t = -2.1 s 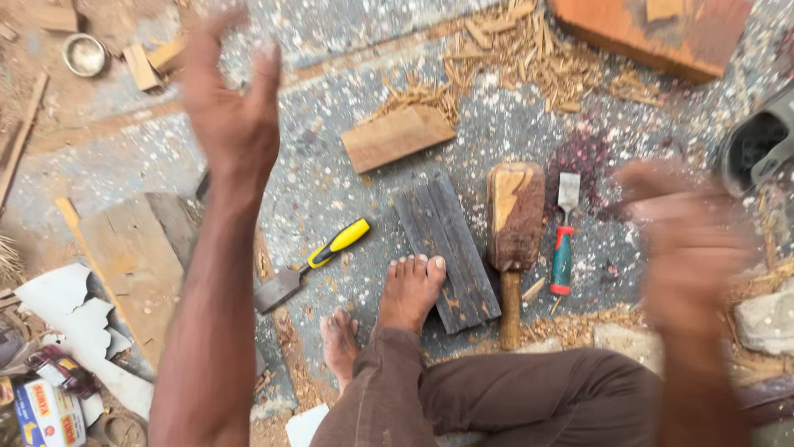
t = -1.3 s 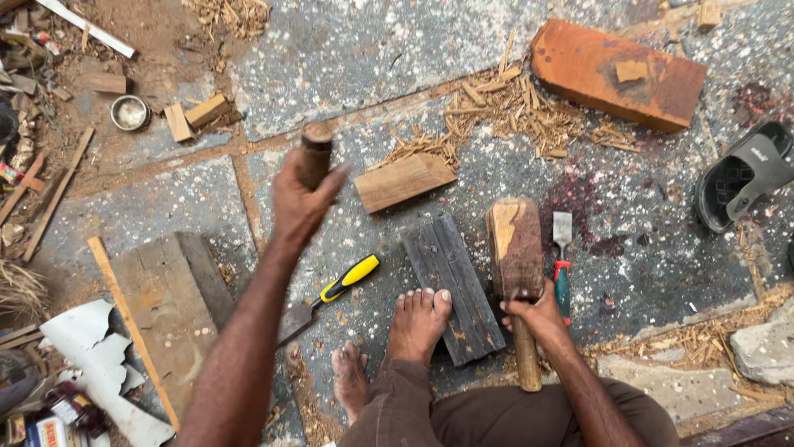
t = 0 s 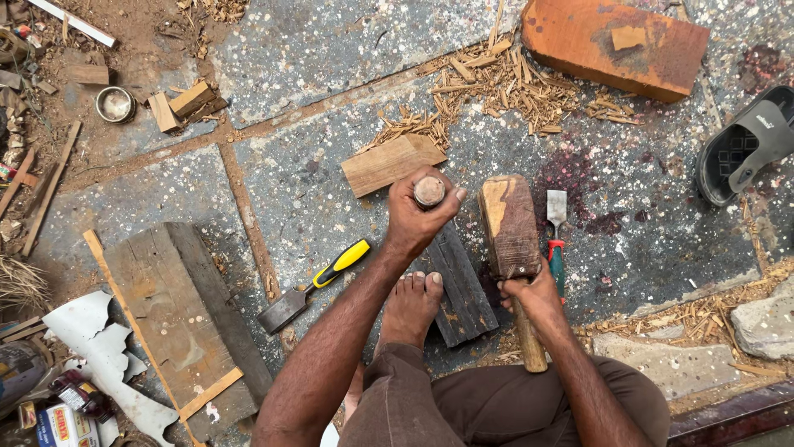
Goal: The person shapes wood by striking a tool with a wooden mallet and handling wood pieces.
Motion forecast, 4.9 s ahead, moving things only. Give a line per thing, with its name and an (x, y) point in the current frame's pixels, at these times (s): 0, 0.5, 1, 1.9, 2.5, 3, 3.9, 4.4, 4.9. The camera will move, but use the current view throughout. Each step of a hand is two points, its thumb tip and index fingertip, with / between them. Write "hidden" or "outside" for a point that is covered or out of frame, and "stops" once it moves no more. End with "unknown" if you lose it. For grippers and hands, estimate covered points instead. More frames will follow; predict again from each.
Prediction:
wooden mallet: (514, 248) (611, 176) (534, 137) (485, 133) (510, 56) (510, 143) (506, 238) stops
wooden-handled chisel: (429, 199) (440, 187) (432, 173) (431, 172) (431, 171) (451, 191) (343, 215) (326, 232) (326, 232)
yellow-and-black-handled chisel: (318, 282) (318, 282) (318, 282) (318, 282) (318, 282) (318, 282) (318, 282) (322, 277) (475, 210)
left hand: (459, 191)/(449, 194) (478, 182)/(464, 186) (472, 164)/(463, 171) (468, 164)/(463, 162) (478, 155)/(471, 159) (492, 195)/(485, 188) (388, 206)/(368, 202) (353, 279)/(339, 256) (519, 210)/(498, 211)
right hand: (504, 286)/(529, 255) (559, 259)/(594, 211) (559, 213)/(615, 106) (553, 169)/(541, 83) (528, 126)/outside (568, 209)/(567, 111) (498, 282)/(531, 243) stops

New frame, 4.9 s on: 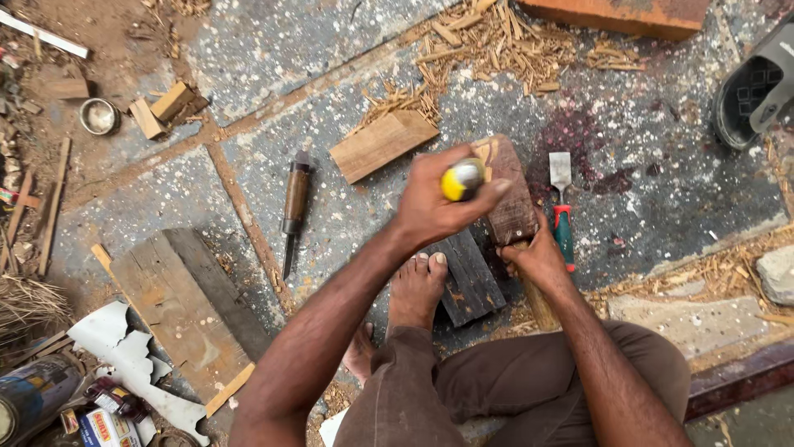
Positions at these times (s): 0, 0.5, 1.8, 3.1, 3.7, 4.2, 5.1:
wooden mallet: (510, 214) (513, 213) (558, 199) (503, 229) (553, 220) (548, 213) (496, 211)
yellow-and-black-handled chisel: (458, 189) (473, 194) (478, 198) hidden (453, 199) (446, 194) (455, 202)
left hand: (503, 185)/(483, 187) (504, 200)/(496, 180) (517, 214)/(493, 213) (468, 201)/(462, 184) (494, 209)/(489, 184) (478, 210)/(466, 201) (456, 187)/(448, 192)
right hand: (504, 255)/(538, 209) (502, 251)/(532, 207) (532, 261)/(561, 226) (536, 312)/(596, 231) (562, 329)/(645, 230) (558, 332)/(641, 229) (548, 289)/(593, 211)

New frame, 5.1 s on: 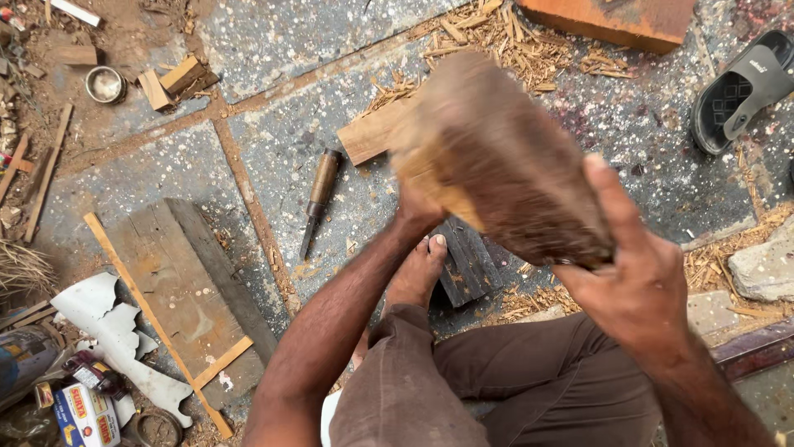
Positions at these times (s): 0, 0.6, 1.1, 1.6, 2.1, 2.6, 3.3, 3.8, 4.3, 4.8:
wooden mallet: (511, 174) (586, 155) (582, 158) (548, 159) (549, 176) (560, 162) (498, 188) (501, 189) (510, 171) (518, 168)
yellow-and-black-handled chisel: (463, 181) (468, 186) (459, 184) (461, 210) (425, 163) hidden hidden hidden hidden hidden
left hand: (465, 164)/(456, 169) (496, 187)/(473, 190) (485, 190)/(463, 187) (496, 223)/(495, 185) (468, 153)/(468, 136) (496, 190)/(494, 153) (485, 210)/(480, 163) (482, 206)/(468, 162) (490, 187)/(480, 140) (487, 184)/(478, 138)
right hand: (555, 253)/(606, 168) (587, 268)/(697, 153) (586, 272)/(695, 152) (579, 260)/(647, 179) (583, 271)/(653, 181) (586, 277)/(680, 171) (551, 267)/(588, 199) (556, 267)/(585, 180) (572, 287)/(644, 179) (568, 286)/(639, 173)

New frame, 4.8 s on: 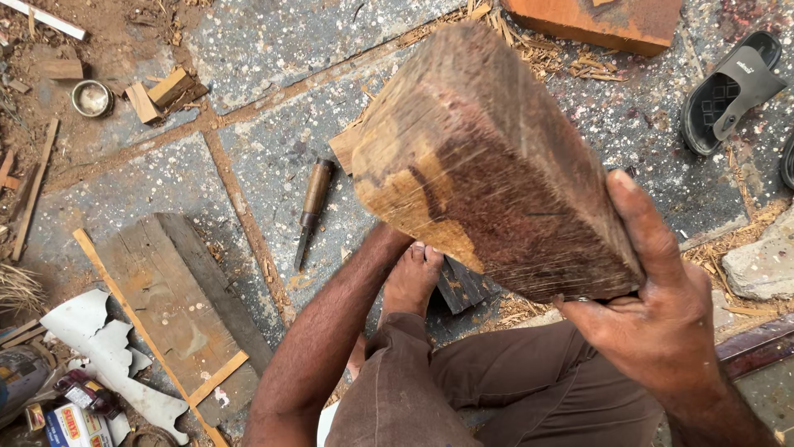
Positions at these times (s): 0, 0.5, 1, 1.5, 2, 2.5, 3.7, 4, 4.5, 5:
wooden mallet: (502, 176) (506, 170) (520, 165) (462, 183) (430, 217) (479, 229) (471, 211) (466, 224) (471, 250) (574, 241)
left hand: (475, 190)/(464, 144) (479, 187)/(469, 141) (468, 201)/(466, 161) (449, 222)/(447, 189) (443, 237)/(434, 199) (456, 213)/(448, 188) (467, 229)/(459, 192) (452, 242)/(441, 214) (463, 240)/(449, 228) (500, 201)/(474, 209)
right hand: (557, 294)/(622, 180) (557, 294)/(630, 176) (559, 294)/(648, 171) (525, 245)/(529, 174) (524, 296)/(542, 227) (540, 258)/(518, 216) (551, 272)/(560, 201) (554, 289)/(596, 233) (549, 282)/(513, 238) (559, 312)/(622, 241)

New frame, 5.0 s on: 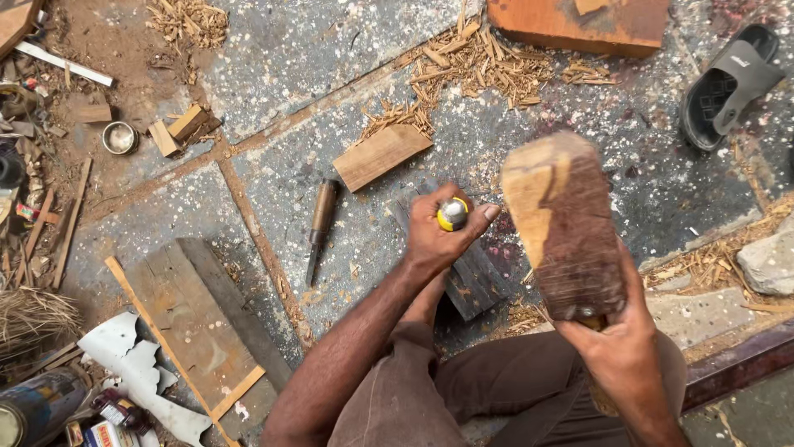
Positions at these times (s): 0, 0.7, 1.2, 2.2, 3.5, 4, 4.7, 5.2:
wooden mallet: (567, 242) (597, 228) (511, 232) (552, 220) (596, 202) (670, 183) (636, 151) (560, 220)
yellow-and-black-handled chisel: (452, 217) (443, 235) (458, 216) (488, 177) (508, 174) (521, 175) (509, 182) (489, 165)
left hand: (489, 208)/(466, 218) (483, 224)/(463, 235) (475, 243)/(462, 240) (524, 173)/(500, 173) (551, 172)/(533, 160) (558, 172)/(538, 156) (543, 184)/(532, 167) (528, 170)/(504, 153)
right hand: (557, 314)/(615, 239) (584, 325)/(667, 233) (572, 297)/(600, 221) (529, 272)/(561, 231) (554, 255)/(590, 217) (634, 224)/(658, 216) (611, 232)/(667, 162) (539, 272)/(557, 239)

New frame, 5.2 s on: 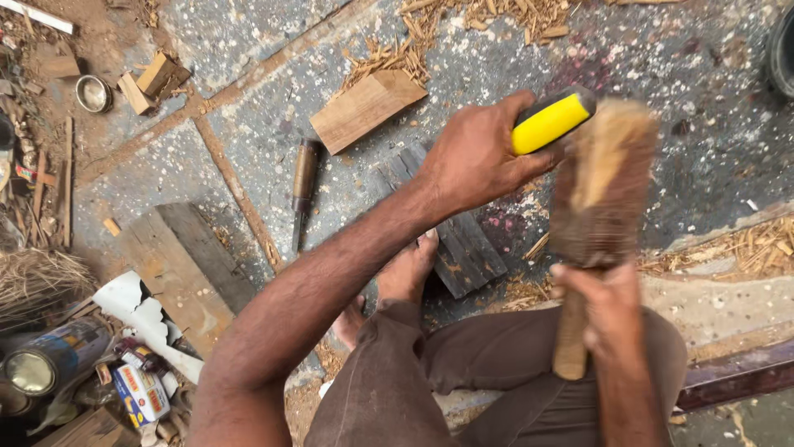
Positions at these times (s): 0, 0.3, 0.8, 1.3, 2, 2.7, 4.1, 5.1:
wooden mallet: (598, 211) (572, 218) (643, 200) (636, 116) (537, 202) (542, 202) (694, 198) (529, 161)
yellow-and-black-handled chisel: (509, 143) (521, 122) (515, 110) (487, 125) (374, 164) (410, 160) (399, 208) (385, 162)
left hand: (559, 156)/(533, 125) (570, 127)/(550, 105) (564, 115)/(548, 86) (533, 124)/(528, 97) (442, 165)/(415, 146) (463, 169)/(446, 152) (429, 215)/(411, 210) (406, 143)/(410, 141)
right hand: (560, 273)/(590, 232) (539, 271)/(566, 240) (577, 265)/(635, 219) (610, 218)/(740, 116) (524, 253)/(557, 203) (524, 252)/(566, 201) (520, 295)/(584, 271) (532, 262)/(611, 164)

